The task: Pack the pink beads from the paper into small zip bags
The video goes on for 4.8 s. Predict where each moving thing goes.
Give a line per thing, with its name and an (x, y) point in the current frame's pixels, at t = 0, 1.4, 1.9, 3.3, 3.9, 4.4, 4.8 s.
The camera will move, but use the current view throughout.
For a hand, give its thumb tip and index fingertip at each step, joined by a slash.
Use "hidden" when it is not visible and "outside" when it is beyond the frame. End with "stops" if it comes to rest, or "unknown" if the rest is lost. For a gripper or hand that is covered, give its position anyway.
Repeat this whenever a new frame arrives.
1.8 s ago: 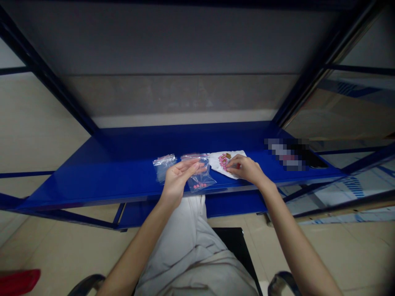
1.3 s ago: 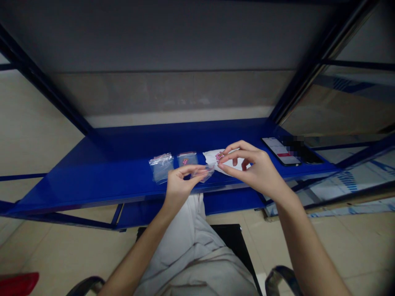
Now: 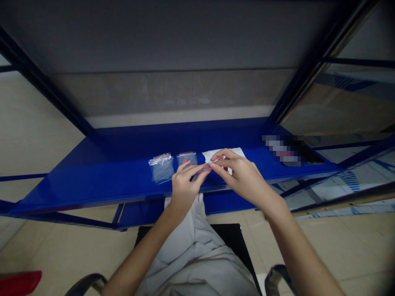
clear zip bag with pink beads: (200, 173) (206, 178) (207, 167) (196, 147) stops
left hand: (209, 171)/(210, 167) (206, 165)/(215, 169) (203, 161)/(203, 160) (199, 148)/(193, 136) (198, 156)/(198, 157) (198, 153)/(197, 152) (202, 160)/(202, 154)
right hand: (213, 166)/(210, 170) (212, 168)/(211, 165) (216, 157)/(210, 155) (200, 143)/(203, 127) (199, 144)/(201, 127) (199, 143)/(201, 123) (202, 144)/(201, 124)

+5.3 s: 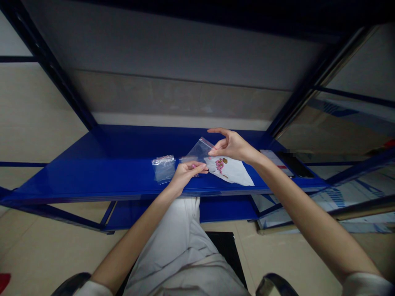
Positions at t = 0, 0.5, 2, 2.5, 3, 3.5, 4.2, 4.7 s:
clear zip bag with pink beads: (199, 154) (197, 160) (195, 165) (188, 168) (190, 167) (195, 169) (197, 174) (203, 179)
small gold charm: (225, 160) (225, 160) (225, 160) (225, 160) (225, 159) (225, 160) (226, 159) (213, 174)
left hand: (206, 165)/(206, 165) (207, 160)/(203, 151) (206, 171)/(195, 160) (196, 163)/(195, 162) (201, 170)/(196, 170) (204, 171)/(203, 167) (207, 175)/(203, 174) (207, 174)/(210, 176)
right hand: (208, 155)/(207, 133) (205, 159)/(201, 136) (233, 169)/(229, 164) (236, 167)/(233, 164) (229, 162)/(230, 163) (228, 163)/(228, 163) (228, 161)/(229, 162) (219, 178)/(217, 177)

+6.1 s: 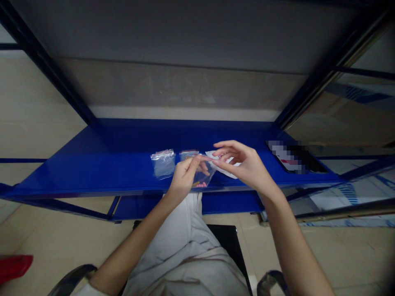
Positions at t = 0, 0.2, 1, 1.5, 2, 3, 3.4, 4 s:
clear zip bag with pink beads: (202, 172) (204, 171) (203, 172) (202, 170) (201, 172) (201, 177) (199, 175) (192, 169)
left hand: (202, 155)/(210, 166) (200, 154)/(204, 160) (200, 161)/(199, 164) (191, 161)/(197, 163) (192, 163)/(194, 169) (198, 168)/(201, 179) (197, 167)/(202, 175) (191, 160)/(197, 168)
right hand: (213, 166)/(211, 151) (212, 161)/(210, 157) (202, 159)/(201, 162) (199, 161)/(198, 161) (200, 161)/(200, 167) (204, 167)/(214, 176) (206, 163)/(213, 174) (200, 156)/(204, 166)

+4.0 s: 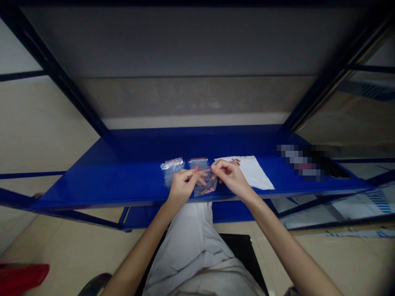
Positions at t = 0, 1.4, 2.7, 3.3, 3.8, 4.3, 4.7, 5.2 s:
clear zip bag with pink beads: (205, 182) (198, 169) (208, 170) stops
clear zip bag: (172, 171) (172, 171) (181, 170) (242, 197) (234, 203) (221, 202) (211, 197) (207, 192)
left hand: (202, 170)/(208, 177) (194, 167)/(194, 160) (181, 167)/(174, 158) (227, 186)/(223, 176) (222, 182)/(223, 181) (218, 186)/(216, 189) (221, 190)/(224, 186) (207, 184)/(211, 185)
right hand: (211, 166)/(216, 175) (213, 160)/(213, 157) (251, 158)/(249, 155) (232, 177)/(228, 153) (228, 180)/(223, 158) (225, 194)/(222, 189) (215, 199)/(206, 196) (224, 187)/(215, 185)

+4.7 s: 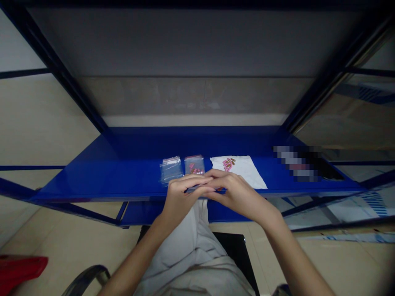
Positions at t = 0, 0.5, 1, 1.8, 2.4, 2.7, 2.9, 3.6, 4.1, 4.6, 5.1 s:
clear zip bag: (201, 193) (199, 188) (200, 186) (200, 182) (203, 179) (203, 178) (203, 179) (202, 182) (205, 190) (207, 189) (198, 178)
pink bead: hidden hidden hidden hidden (212, 173) (213, 175) (212, 173) hidden hidden (210, 200) hidden
left hand: (211, 186)/(214, 183) (198, 180)/(203, 182) (201, 180)/(199, 180) (203, 184)/(196, 183) (205, 175)/(203, 180) (205, 174)/(204, 180) (208, 175)/(210, 178) (210, 172)/(212, 168) (209, 167)/(215, 173) (212, 179)/(212, 178) (201, 173)/(196, 175)
right hand: (204, 195)/(197, 191) (214, 183)/(206, 181) (236, 168)/(232, 165) (234, 166)/(234, 166) (216, 175)/(213, 173) (218, 177)/(215, 175) (215, 174)/(212, 174) (216, 173)/(207, 173) (212, 187)/(206, 177) (216, 184)/(212, 183) (235, 171)/(235, 172)

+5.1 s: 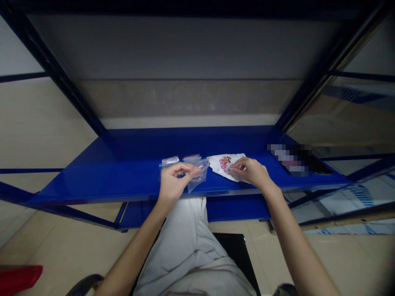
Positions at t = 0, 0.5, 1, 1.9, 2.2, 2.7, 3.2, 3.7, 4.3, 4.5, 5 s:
clear zip bag: (197, 174) (194, 170) (192, 166) (201, 174) (201, 174) (201, 174) (200, 173) (205, 178) (198, 175) (199, 177) (206, 181)
pink bead: hidden hidden hidden (211, 169) (210, 169) (208, 172) (210, 180) (212, 190) hidden hidden hidden
left hand: (200, 170)/(195, 172) (197, 172)/(195, 171) (198, 168)/(193, 160) (208, 172)/(209, 168) (208, 173)/(209, 169) (207, 172)/(208, 170) (208, 172)/(209, 166) (209, 169)/(210, 169) (204, 174)/(201, 169) (203, 177)/(200, 172) (209, 182)/(207, 174)
right hand: (232, 168)/(232, 170) (225, 170)/(228, 171) (225, 169)/(227, 171) (214, 169)/(212, 168) (212, 170)/(210, 170) (211, 172)/(210, 173) (211, 169)/(204, 172) (218, 164)/(213, 166) (232, 167)/(227, 165) (230, 167)/(227, 165) (229, 165)/(228, 165)

